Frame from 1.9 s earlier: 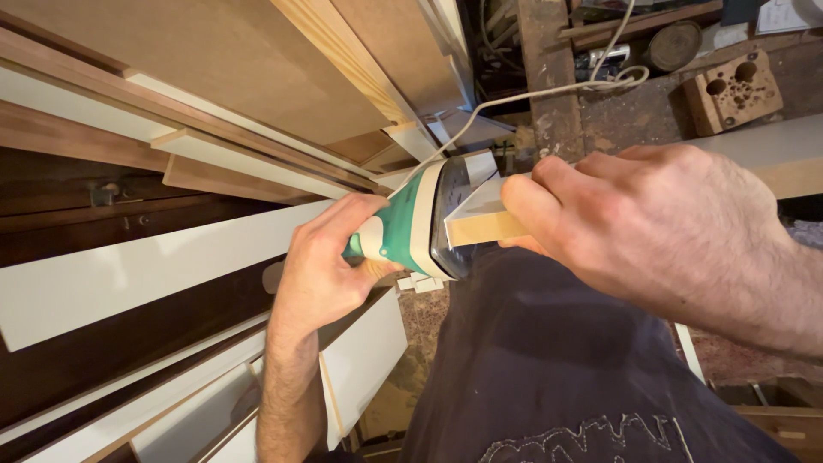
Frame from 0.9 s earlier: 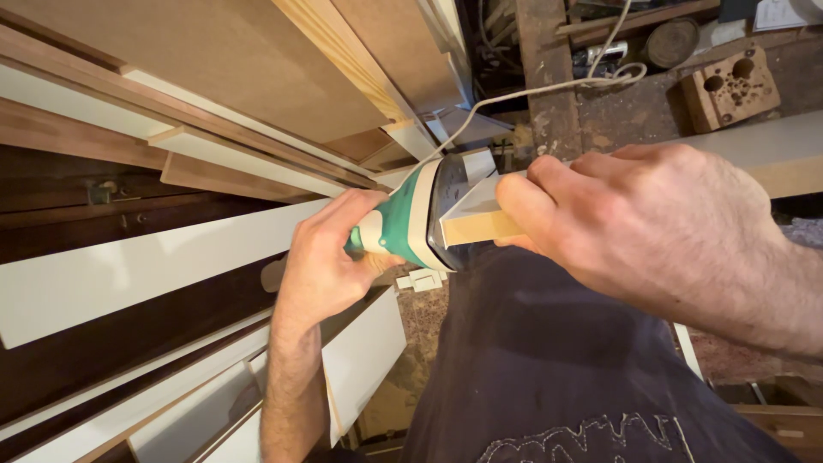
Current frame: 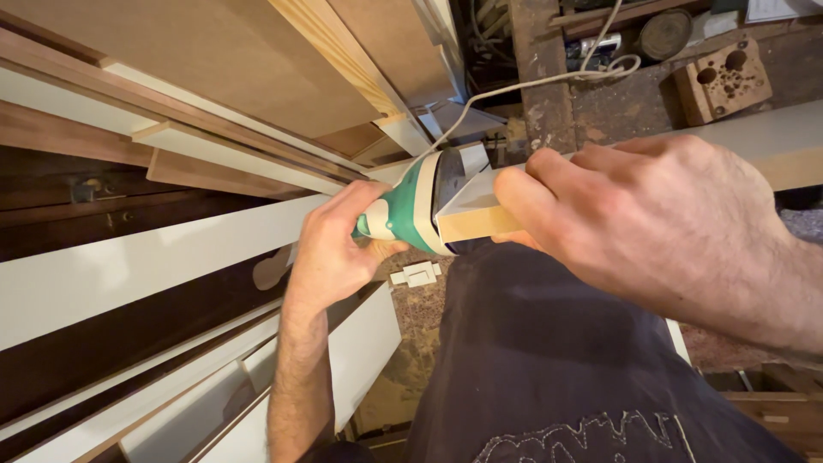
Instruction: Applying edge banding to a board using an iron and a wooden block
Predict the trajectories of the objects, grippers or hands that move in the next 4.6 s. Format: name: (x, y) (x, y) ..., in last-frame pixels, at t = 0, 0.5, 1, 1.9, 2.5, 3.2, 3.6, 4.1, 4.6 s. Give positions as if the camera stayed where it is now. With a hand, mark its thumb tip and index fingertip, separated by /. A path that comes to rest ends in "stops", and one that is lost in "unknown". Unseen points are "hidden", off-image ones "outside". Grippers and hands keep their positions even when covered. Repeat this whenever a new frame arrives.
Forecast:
green and white clothes iron: (411, 206) (417, 201) (422, 198) (429, 193) (435, 191) (442, 192) (445, 190) stops
white laminated board: (752, 147) (742, 142) (724, 133) (695, 133) (680, 130) (667, 134) (665, 133) (662, 136) (658, 136)
left hand: (411, 248)/(402, 196) (420, 245)/(408, 192) (428, 237)/(412, 191) (435, 229)/(417, 187) (434, 224)/(421, 184) (438, 222)/(428, 182) (443, 220)/(432, 180) stops
right hand: (527, 184)/(573, 208) (538, 179)/(574, 212) (551, 172)/(575, 206) (566, 169)/(571, 203) (531, 179)/(577, 212) (527, 204)/(581, 216) (529, 203)/(583, 220) (531, 205)/(590, 226) (542, 193)/(583, 223)

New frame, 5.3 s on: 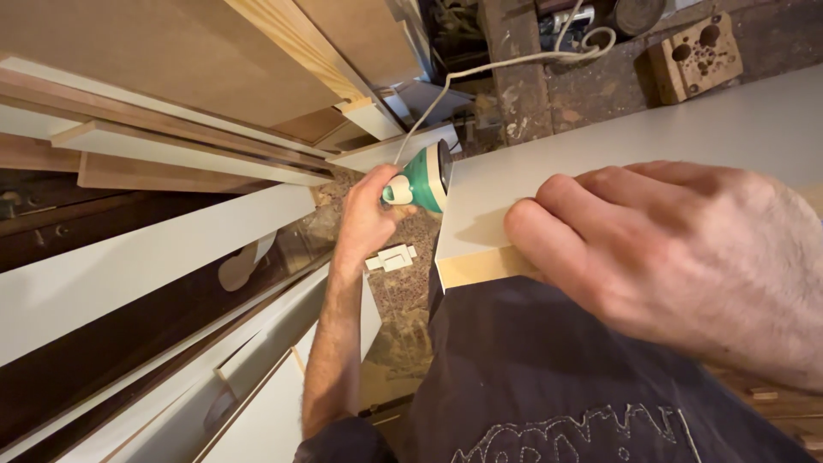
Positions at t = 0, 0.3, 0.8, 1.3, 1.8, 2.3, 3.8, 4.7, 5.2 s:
green and white clothes iron: (420, 180) (420, 180) (423, 178) (426, 177) (428, 175) (429, 174) (431, 173) (431, 171) (417, 163)
white laminated board: (662, 141) (663, 138) (679, 140) (682, 139) (681, 139) (680, 140) (684, 144) (674, 144) (718, 129)
left hand: (419, 209)/(407, 176) (421, 207)/(409, 174) (422, 206)/(411, 171) (425, 203)/(415, 169) (425, 200)/(417, 171) (426, 199)/(417, 175) (430, 198)/(420, 173) (429, 196)/(420, 175) (413, 186)/(401, 163)
right hand: (520, 218)/(577, 241) (510, 223)/(584, 246) (578, 182)/(581, 244) (577, 182)/(585, 245) (580, 183)/(588, 250) (588, 182)/(591, 250) (581, 187)/(591, 255) (577, 188)/(592, 250) (571, 201)/(571, 230)

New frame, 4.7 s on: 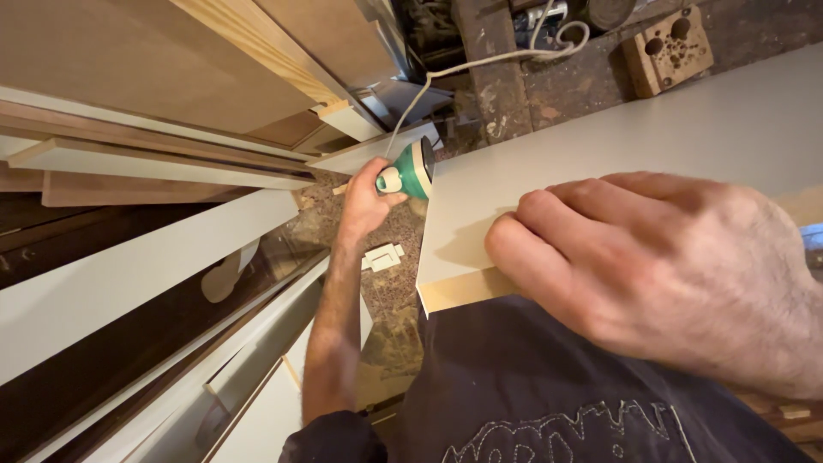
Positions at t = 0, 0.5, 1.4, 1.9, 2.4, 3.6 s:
green and white clothes iron: (409, 171) (395, 165) (472, 62) (495, 70) (504, 64) (524, 57)
white laminated board: (643, 145) (685, 128) (806, 33) (812, 41) outside (578, 11)
left hand: (408, 196)/(398, 175) (391, 188)/(378, 165) (466, 85)/(455, 31) (489, 88)/(484, 40) (493, 77)/(489, 26) (414, 240)/(423, 150)
right hand: (548, 193)/(566, 256) (543, 206)/(544, 236) (561, 180)/(555, 184) (567, 168)/(553, 180) (534, 193)/(545, 190) (653, 7)/outside

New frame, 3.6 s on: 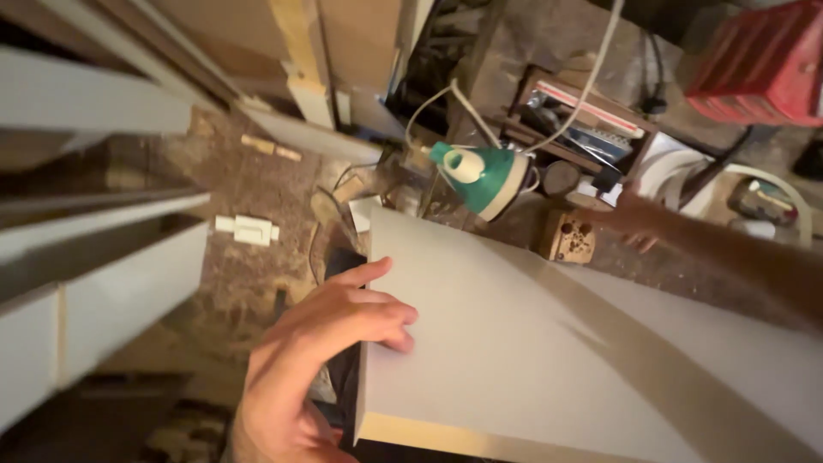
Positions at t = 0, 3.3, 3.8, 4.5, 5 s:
white laminated board: (585, 360) hidden hidden (447, 361) (428, 391)
wooden block with drilled holes: (567, 238) (302, 335) (285, 352) (348, 292) (369, 298)
left hand: outside/(401, 314) (181, 379)/(198, 309) (114, 450)/(223, 370) outside/(135, 382) outside/(216, 420)

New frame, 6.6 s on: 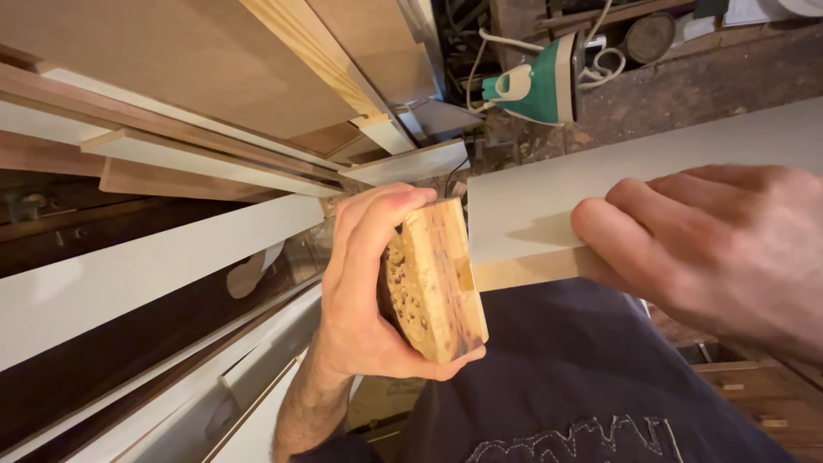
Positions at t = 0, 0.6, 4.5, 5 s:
white laminated board: (630, 170) (613, 176) hidden hidden
wooden block with drilled holes: (435, 280) (441, 254) (458, 185) (456, 185)
left hand: (489, 348)/(415, 203) (485, 308)/(431, 191) (474, 203)/(463, 164) (474, 209)/(457, 159)

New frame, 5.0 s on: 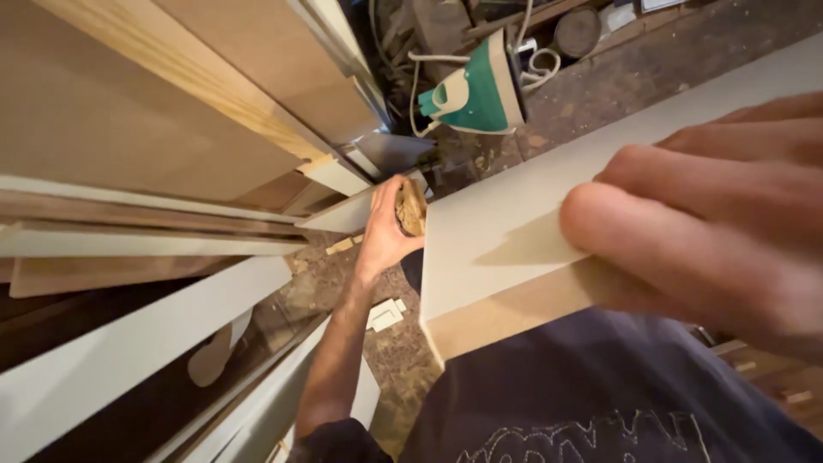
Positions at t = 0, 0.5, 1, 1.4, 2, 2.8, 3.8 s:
white laminated board: hidden (527, 222) (510, 260) (505, 262) (514, 202) (476, 206) (566, 181)
wooden block with drilled holes: (410, 208) (388, 235) (348, 363) (336, 385) (354, 328) (386, 227) (395, 308)
left hand: (436, 231)/(406, 180) (425, 273)/(377, 189) (431, 448)/(286, 259) outside/(278, 260) (438, 395)/(297, 227) (410, 248)/(379, 196) (419, 312)/(381, 303)

